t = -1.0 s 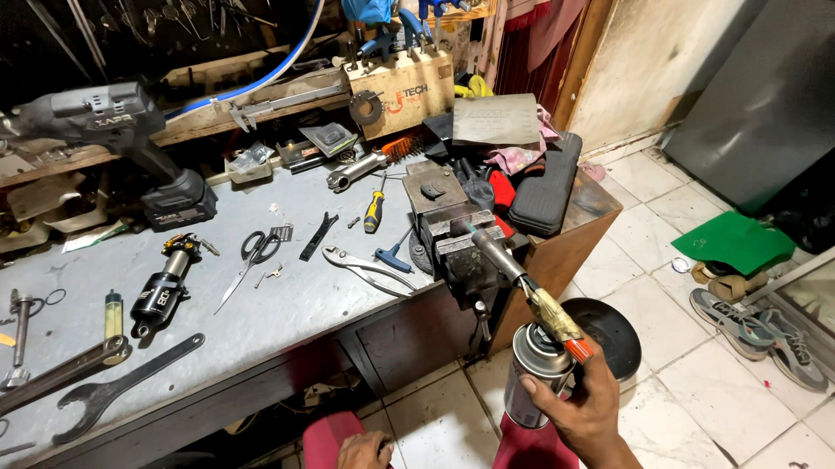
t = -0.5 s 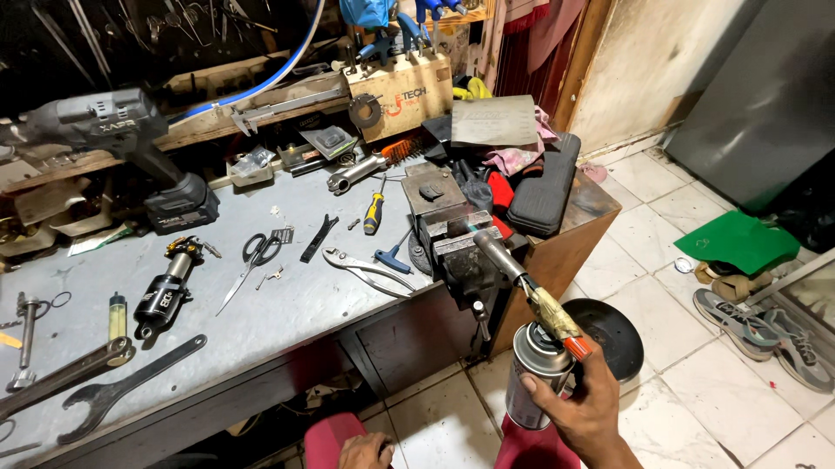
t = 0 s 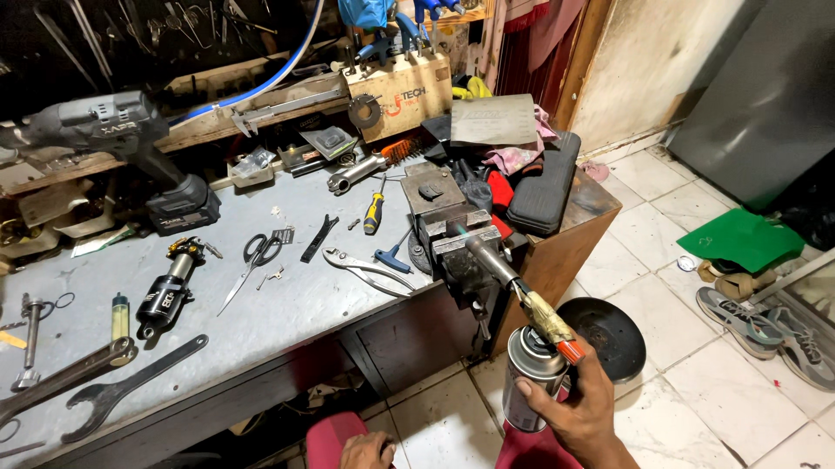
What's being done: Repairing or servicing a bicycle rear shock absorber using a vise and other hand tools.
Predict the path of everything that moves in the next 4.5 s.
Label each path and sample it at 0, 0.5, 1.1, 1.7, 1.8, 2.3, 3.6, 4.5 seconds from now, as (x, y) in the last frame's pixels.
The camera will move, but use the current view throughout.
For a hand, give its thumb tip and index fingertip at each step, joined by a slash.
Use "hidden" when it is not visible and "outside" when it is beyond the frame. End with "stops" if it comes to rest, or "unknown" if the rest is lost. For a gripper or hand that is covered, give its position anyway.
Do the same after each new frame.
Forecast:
butane torch with gas canister: (535, 357) (535, 355) (541, 353) (537, 356) (538, 355) (538, 356) (537, 361) (518, 365)
left hand: (396, 445)/(392, 437) (395, 446)/(393, 440) (397, 445)/(394, 438) (397, 445)/(392, 440) (398, 444)/(392, 439) (398, 444)/(394, 438) (538, 418)/(526, 346) (523, 421)/(501, 354)
right hand: (523, 383)/(560, 330) (524, 382)/(558, 330) (528, 379)/(562, 328) (526, 381)/(562, 328) (526, 381)/(560, 329) (527, 380)/(563, 328) (528, 387)/(566, 333) (558, 378)/(568, 385)

